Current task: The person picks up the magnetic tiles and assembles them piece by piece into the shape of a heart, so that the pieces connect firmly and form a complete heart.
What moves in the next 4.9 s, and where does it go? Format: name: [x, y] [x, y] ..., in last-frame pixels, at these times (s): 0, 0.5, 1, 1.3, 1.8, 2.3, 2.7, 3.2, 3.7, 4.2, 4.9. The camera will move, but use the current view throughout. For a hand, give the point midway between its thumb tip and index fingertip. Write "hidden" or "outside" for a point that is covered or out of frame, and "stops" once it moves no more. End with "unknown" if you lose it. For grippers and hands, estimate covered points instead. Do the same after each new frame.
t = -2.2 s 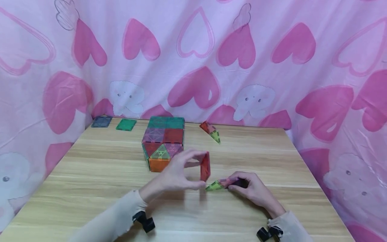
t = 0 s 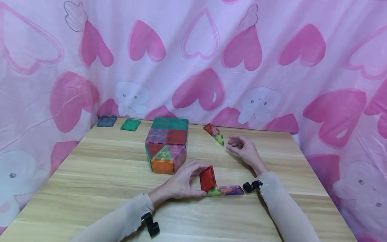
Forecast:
red, pink and green strip of triangle tiles: [215, 133] [215, 133] [215, 134] [220, 139] [225, 161] [224, 169] stops
left hand: [209, 182] [209, 182] [209, 182] [209, 181] [209, 181] [209, 180] [196, 153] [135, 117] [131, 131] [131, 134] [128, 119]
right hand: [229, 143] [224, 143] [227, 143] [234, 147] [241, 163] [237, 173] [237, 174] [240, 175] [237, 179] stops

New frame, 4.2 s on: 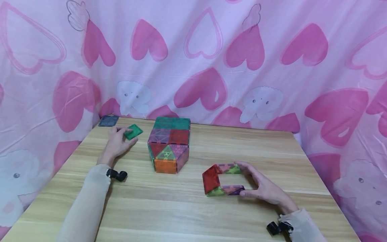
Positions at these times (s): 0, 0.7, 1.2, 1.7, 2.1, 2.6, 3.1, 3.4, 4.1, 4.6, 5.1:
green square magnetic tile: [133, 132] [132, 118] [206, 143] [228, 173] stops
blue square magnetic tile: [109, 121] [109, 121] [109, 121] [109, 121] [109, 121] [109, 121] [109, 121] [109, 121] [109, 122] [117, 128] [118, 125]
left hand: [133, 134] [131, 118] [202, 145] [229, 174] [230, 172] [182, 116] [114, 103] [107, 116] [115, 129] [116, 134] [113, 124]

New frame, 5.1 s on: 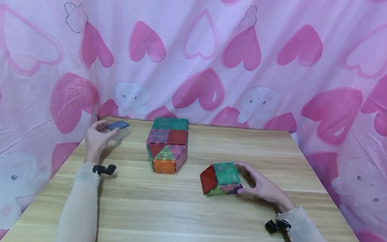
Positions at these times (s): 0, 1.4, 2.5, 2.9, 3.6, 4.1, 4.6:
green square magnetic tile: [227, 173] [227, 173] [226, 173] [226, 173] [227, 183] [229, 190] [232, 182]
blue square magnetic tile: [117, 126] [242, 173] [240, 176] [239, 175] [242, 177] hidden hidden
red, pink and green strip of triangle tiles: hidden hidden hidden hidden [227, 167] [225, 175] [227, 168]
left hand: [112, 125] [245, 169] [215, 179] [212, 180] [213, 178] [210, 163] [152, 120]
right hand: [237, 178] [239, 176] [238, 177] [239, 175] [238, 177] [240, 177] [242, 172]

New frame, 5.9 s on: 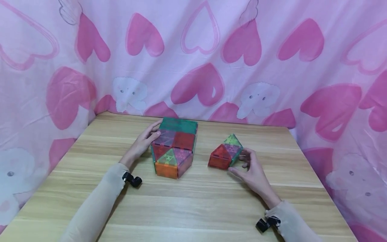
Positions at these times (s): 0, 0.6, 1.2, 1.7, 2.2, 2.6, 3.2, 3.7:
red square magnetic tile: [219, 163] [206, 158] [205, 158] [207, 157] [214, 148] hidden hidden hidden
red, pink and green strip of triangle tiles: [228, 149] [210, 140] [209, 139] [209, 139] [208, 133] [196, 132] [194, 139] hidden
large multicolored magnetic tile structure: [174, 146] [178, 148] [178, 148] [179, 149] [186, 153] [188, 165] [199, 173] hidden
left hand: [160, 126] [164, 128] [160, 132] [164, 132] [157, 142] [157, 155] [170, 167] unknown
right hand: [237, 159] [219, 149] [215, 153] [216, 150] [220, 149] [225, 148] [233, 171] unknown

